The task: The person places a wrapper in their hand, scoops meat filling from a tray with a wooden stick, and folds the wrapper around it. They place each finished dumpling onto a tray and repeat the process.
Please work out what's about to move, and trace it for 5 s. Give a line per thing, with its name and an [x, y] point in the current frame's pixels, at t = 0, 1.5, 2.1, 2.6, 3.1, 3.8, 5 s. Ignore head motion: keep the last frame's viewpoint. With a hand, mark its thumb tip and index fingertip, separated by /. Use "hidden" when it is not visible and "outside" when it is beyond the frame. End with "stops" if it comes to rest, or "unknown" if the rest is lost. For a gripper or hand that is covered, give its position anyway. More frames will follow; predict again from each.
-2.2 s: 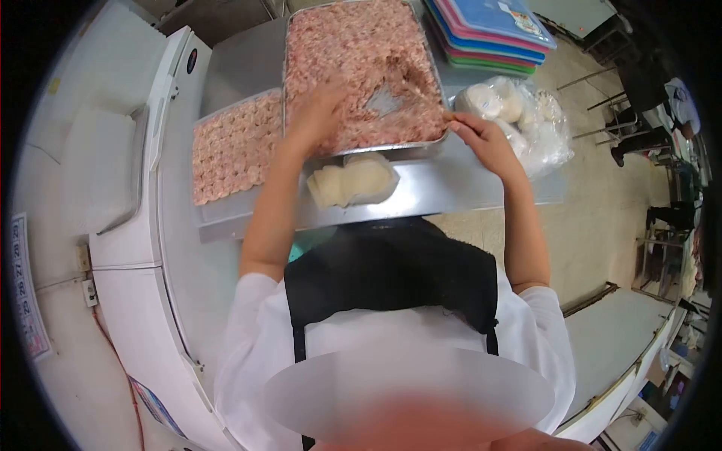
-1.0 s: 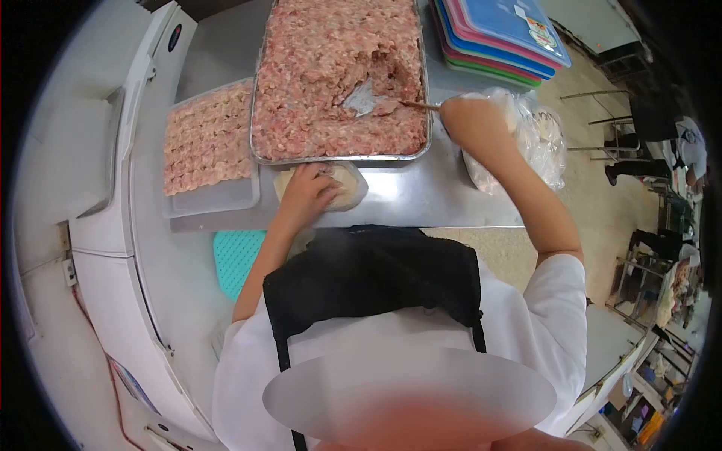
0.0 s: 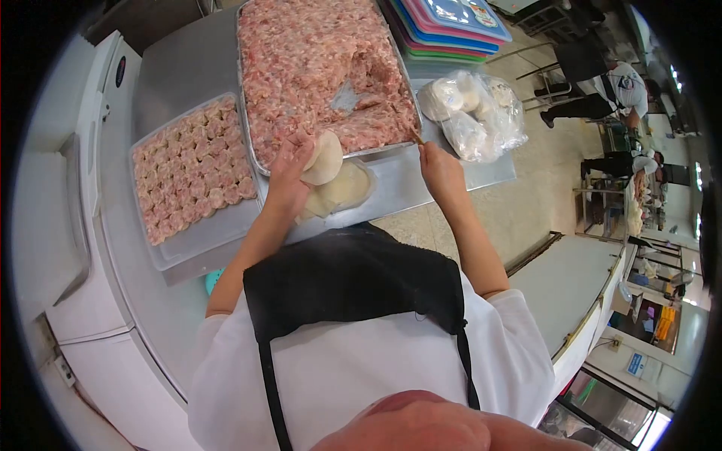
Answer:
wooden spreading stick: [415, 135] [345, 107] [343, 116] [376, 97] [360, 95] [379, 95] [394, 113]
dumpling wrapper with filling: [323, 158] [328, 99] [316, 100] [293, 93] [314, 94] [300, 89] [346, 99]
left hand: [294, 140]/[308, 133] [279, 89]/[310, 72] [252, 99]/[303, 78] [276, 83]/[283, 67] [339, 107]/[321, 84] [317, 87]/[306, 73] [376, 124]/[359, 97]
right hand: [422, 150]/[429, 155] [374, 131]/[368, 115] [405, 127]/[392, 116] [404, 107]/[394, 108] [405, 125]/[399, 108] [422, 125]/[416, 107] [444, 125]/[435, 111]

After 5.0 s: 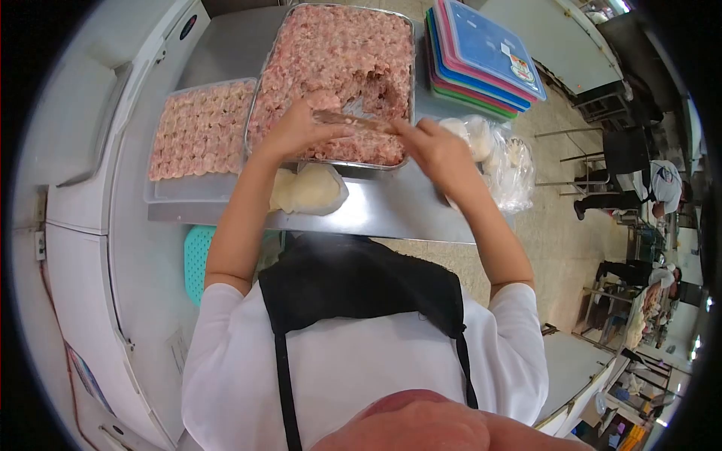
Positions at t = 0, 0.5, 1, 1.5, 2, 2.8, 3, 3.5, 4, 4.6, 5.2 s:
wooden spreading stick: [354, 122] [334, 128] [251, 157] [245, 159] [213, 162] [318, 179] [334, 189] [341, 197] [298, 200] [238, 153] [248, 154]
dumpling wrapper with filling: [324, 104] [283, 122] [233, 138] [225, 148] [209, 145] [221, 180] [231, 179] [236, 174] [238, 171] [223, 177] [241, 173]
left hand: [343, 132]/[339, 106] [299, 141]/[309, 113] [237, 164]/[243, 124] [224, 180]/[232, 158] [212, 174]/[214, 150] [220, 195]/[221, 171] [232, 192]/[229, 160] [235, 188]/[226, 149] [238, 180]/[231, 147] [223, 190]/[217, 158] [234, 185]/[231, 152]
right hand: [405, 146]/[399, 130] [383, 149]/[384, 131] [297, 177]/[297, 157] [280, 182]/[286, 163] [247, 189]/[246, 168] [324, 223]/[328, 210] [339, 236]/[344, 223] [347, 241]/[352, 229] [311, 238]/[317, 227] [234, 184]/[242, 182] [239, 186]/[246, 173]

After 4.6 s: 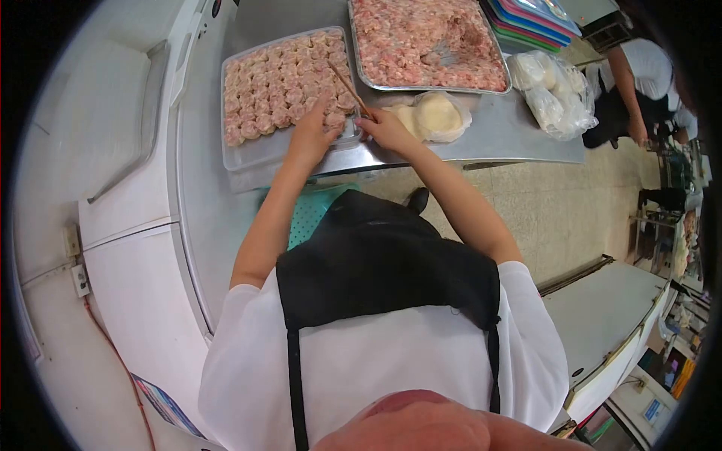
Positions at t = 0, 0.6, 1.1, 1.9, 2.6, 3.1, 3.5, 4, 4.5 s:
wooden spreading stick: [351, 90] [359, 92] [360, 97] [456, 49] [474, 40] [496, 36] [482, 45] [506, 24] [497, 37]
dumpling wrapper with filling: [334, 118] [349, 115] [347, 110] [342, 118] [348, 103] [461, 44] [461, 41] [464, 31] [458, 32]
left hand: [341, 129]/[328, 97] [348, 126]/[339, 92] [353, 121]/[335, 88] [328, 134]/[313, 106] [353, 104]/[333, 93] [483, 47]/[474, 15] [490, 58]/[479, 45] [491, 47]/[471, 3] [490, 49]/[470, 32]
right hand: [354, 121]/[356, 121] [356, 124]/[357, 114] [372, 128]/[368, 114] [487, 53]/[488, 56] [500, 44]/[492, 42] [525, 43]/[514, 39] [519, 57]/[510, 48] [545, 41]/[537, 34] [535, 48]/[529, 39]

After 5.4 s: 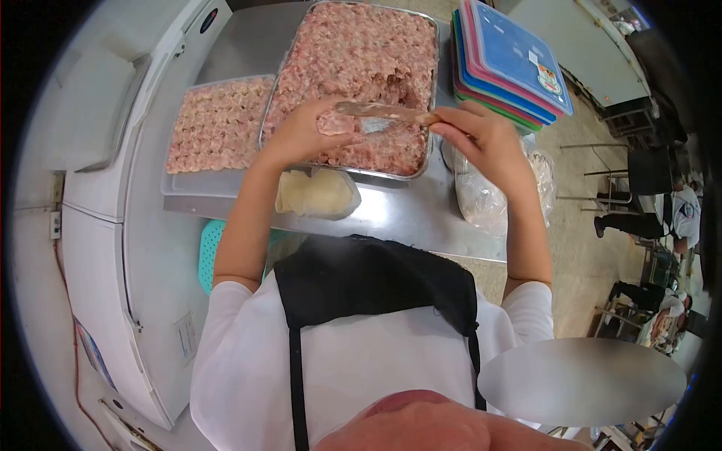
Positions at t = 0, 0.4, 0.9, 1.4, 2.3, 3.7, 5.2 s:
wooden spreading stick: [384, 112] [388, 113] [385, 116] [387, 119] [380, 124] [382, 128] [354, 134]
dumpling wrapper with filling: [335, 122] [293, 111] [239, 171] [248, 166] stops
left hand: [355, 138]/[347, 106] [316, 136]/[312, 104] [242, 182]/[227, 149] [248, 174]/[236, 141] [239, 188]/[232, 146] [249, 179]/[236, 139] [295, 202]/[301, 182]
right hand: [438, 131]/[437, 118] [435, 132]/[433, 119] [425, 136]/[422, 123] [426, 138]/[424, 130] [419, 141]/[418, 133] [419, 143]/[416, 136] [388, 151]/[389, 168]

